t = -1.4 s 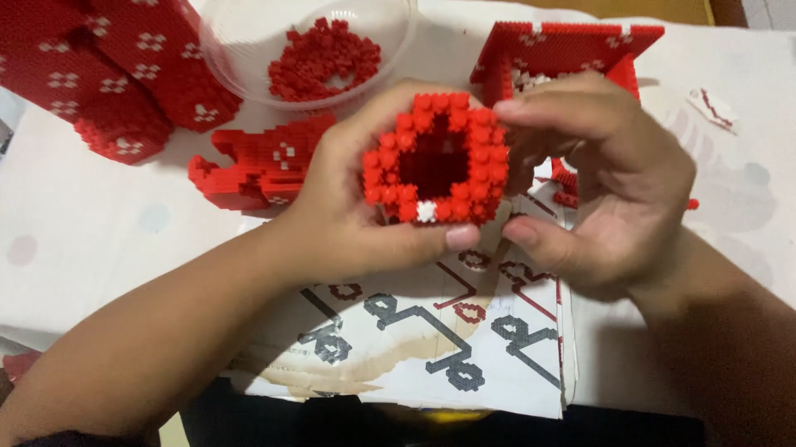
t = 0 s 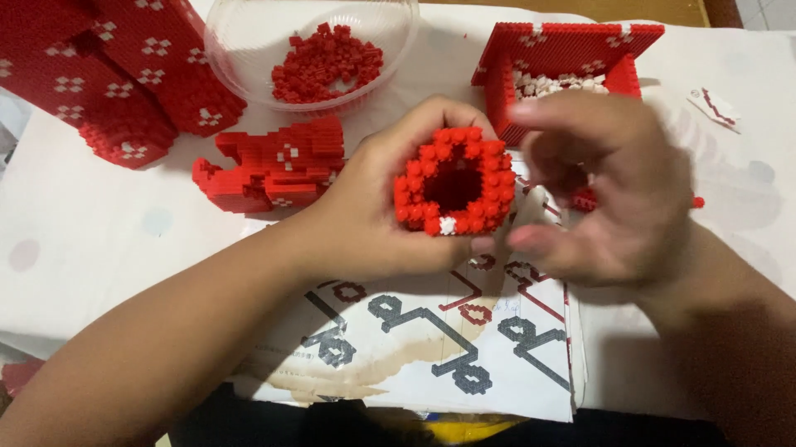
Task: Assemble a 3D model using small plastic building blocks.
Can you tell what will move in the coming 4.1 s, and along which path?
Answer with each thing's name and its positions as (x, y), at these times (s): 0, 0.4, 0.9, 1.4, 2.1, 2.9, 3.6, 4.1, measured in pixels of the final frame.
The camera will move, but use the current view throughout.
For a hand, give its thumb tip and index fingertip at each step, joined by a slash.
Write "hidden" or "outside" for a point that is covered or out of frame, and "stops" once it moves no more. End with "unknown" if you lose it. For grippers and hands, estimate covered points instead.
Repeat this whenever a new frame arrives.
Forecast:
hollow red block model section: (454, 183) (456, 189) (461, 190) (466, 199) (491, 212) (478, 182) stops
left hand: (484, 253)/(490, 154) (489, 258)/(508, 152) (497, 264)/(512, 147) (490, 279)/(518, 159) (478, 283)/(500, 163) (502, 262)/(511, 156) (500, 263)/(520, 149) (510, 259)/(525, 137)
right hand: (514, 236)/(528, 116) (493, 239)/(495, 121) (501, 235)/(502, 124) (499, 272)/(514, 127) (490, 287)/(515, 139) (510, 235)/(499, 110) (537, 206)/(499, 108) (539, 204)/(501, 104)

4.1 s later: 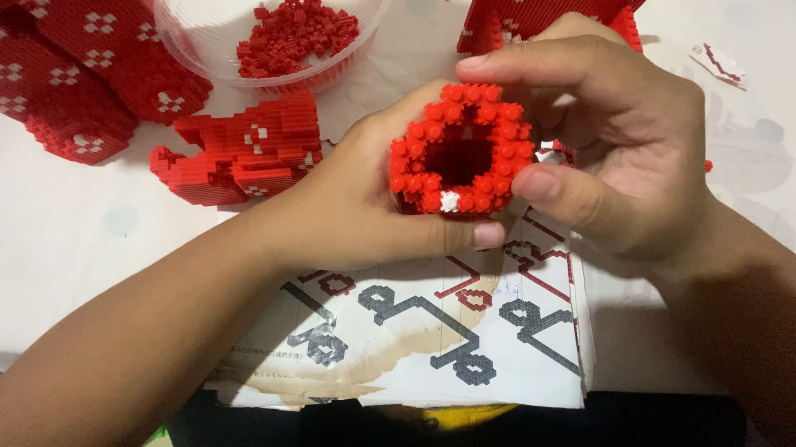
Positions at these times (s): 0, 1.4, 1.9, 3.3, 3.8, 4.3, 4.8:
hollow red block model section: (461, 151) (408, 87) (405, 88) (427, 156) (459, 197) (466, 206) (465, 191)
left hand: (496, 237)/(508, 102) (440, 146)/(425, 63) (432, 131)/(434, 68) (426, 237)/(443, 104) (474, 286)/(497, 181) (478, 298)/(500, 185) (476, 290)/(485, 144)
right hand: (525, 173)/(480, 66) (660, 25)/(511, 27) (666, 25)/(518, 41) outside (634, 123)/(663, 153) (589, 128)/(652, 133) (604, 134)/(667, 140)

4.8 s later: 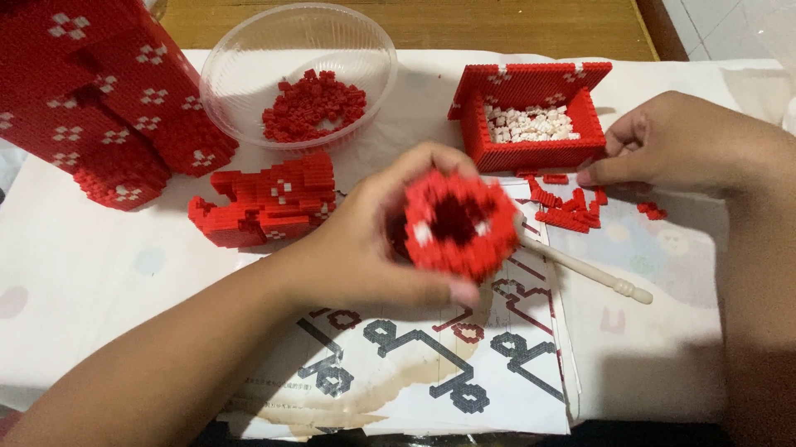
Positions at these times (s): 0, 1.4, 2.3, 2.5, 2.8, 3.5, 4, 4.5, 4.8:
hollow red block model section: (456, 226) (449, 189) (455, 256) (456, 260) (458, 259) (459, 257) (459, 256) (459, 248) (458, 227)
left hand: (466, 302)/(471, 191) (450, 266)/(474, 156) (465, 356)/(475, 211) (474, 348)/(477, 216) (476, 337)/(477, 213) (477, 334)/(479, 211) (476, 325)/(478, 210) (480, 315)/(472, 205) (481, 298)/(475, 193)
right hand: (573, 182)/(624, 187) (468, 279)/(473, 277) (495, 321)/(483, 283) (504, 321)/(483, 283) (504, 318)/(486, 280) (505, 318)/(489, 281) (502, 310)/(488, 281) (498, 296)/(484, 275) (506, 275)/(508, 237)

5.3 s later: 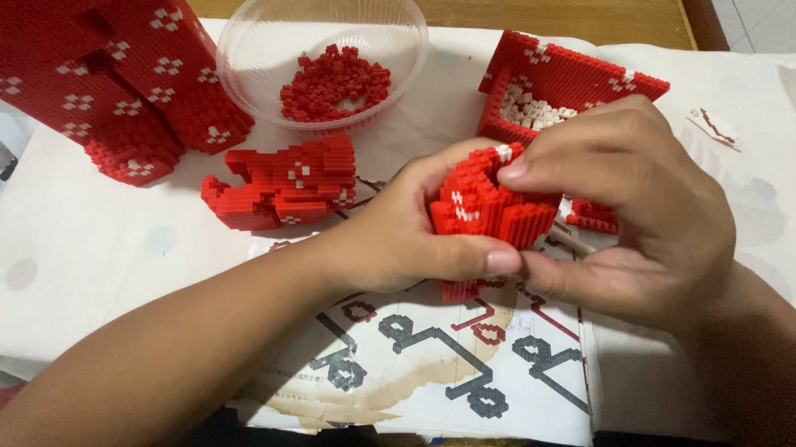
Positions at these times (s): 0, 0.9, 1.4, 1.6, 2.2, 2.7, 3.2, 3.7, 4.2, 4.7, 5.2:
hollow red block model section: (490, 209) (489, 213) (502, 230) (494, 220) (505, 159) (499, 191) (501, 183) (476, 160) (434, 135) (432, 137) (440, 153)
left hand: (509, 264)/(533, 173) (506, 268)/(524, 200) (505, 314)/(545, 177) (505, 324)/(527, 159) (496, 220)/(505, 112) (522, 297)/(494, 98) (523, 269)/(516, 114) (524, 242)/(503, 109) (506, 195)/(480, 169) (506, 202)/(479, 180) (490, 201)/(462, 186)
right hand: (503, 253)/(516, 170) (514, 252)/(516, 192) (500, 304)/(558, 164) (524, 298)/(568, 141) (550, 171)/(573, 100) (553, 244)/(544, 121) (579, 202)/(526, 116) (618, 80)/(567, 92) (600, 135)/(565, 107) (599, 127)/(570, 114) (583, 202)/(565, 209)

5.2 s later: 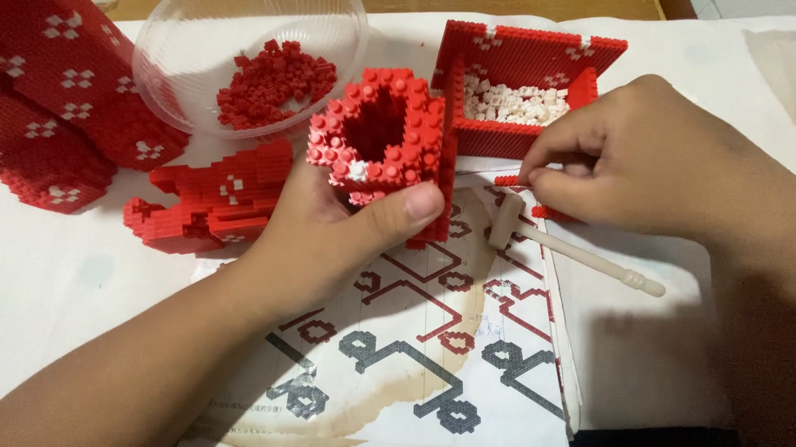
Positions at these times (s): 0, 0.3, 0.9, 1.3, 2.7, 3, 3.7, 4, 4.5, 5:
hollow red block model section: (383, 147) (386, 147) (395, 153) (399, 155) (407, 208) (374, 149) (407, 157) (407, 154) (451, 174) (463, 220)
small red block strip: (507, 181) (507, 181) (507, 181) (507, 181) hidden hidden hidden hidden (556, 169) (525, 216)
left hand: (438, 194)/(413, 179) (441, 205)/(418, 187) (446, 215)/(434, 173) (450, 219)/(437, 178) (423, 291)/(441, 148) (424, 264)/(359, 109) (443, 246)/(429, 122) (445, 236)/(437, 118) (479, 261)/(464, 120) (454, 278)/(480, 164)
right hand: (549, 184)/(533, 193) (577, 167)/(559, 168) (551, 195)/(552, 193) (595, 165)/(592, 189) (484, 289)/(492, 276) (479, 264)/(458, 264) (483, 269)/(460, 254) (492, 265)/(466, 249) (546, 176)/(559, 135) (522, 225)/(532, 186)

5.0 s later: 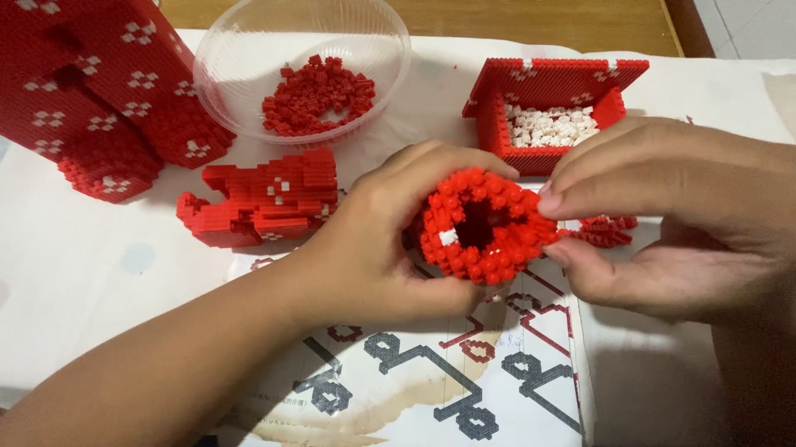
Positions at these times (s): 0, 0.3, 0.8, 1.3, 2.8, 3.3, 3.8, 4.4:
hollow red block model section: (485, 227) (483, 227) (485, 228) (487, 230) (493, 205) (493, 207) (495, 211) (487, 215)
small red block strip: (546, 226) (543, 230) (546, 231) (547, 233) (559, 193) (557, 197) (556, 199) (545, 196)
left hand: (473, 282)/(504, 176) (465, 282)/(502, 182) (467, 282)/(501, 182) (471, 285)/(502, 182) (505, 254)/(505, 156) (513, 258)/(505, 157) (519, 263)/(507, 159) (499, 271)/(501, 160)
right hand: (541, 236)/(553, 199) (543, 252)/(548, 202) (550, 257)/(556, 200) (548, 252)/(556, 206) (566, 200)/(530, 148) (561, 209)/(531, 165) (554, 210)/(531, 171) (534, 212)/(522, 182)

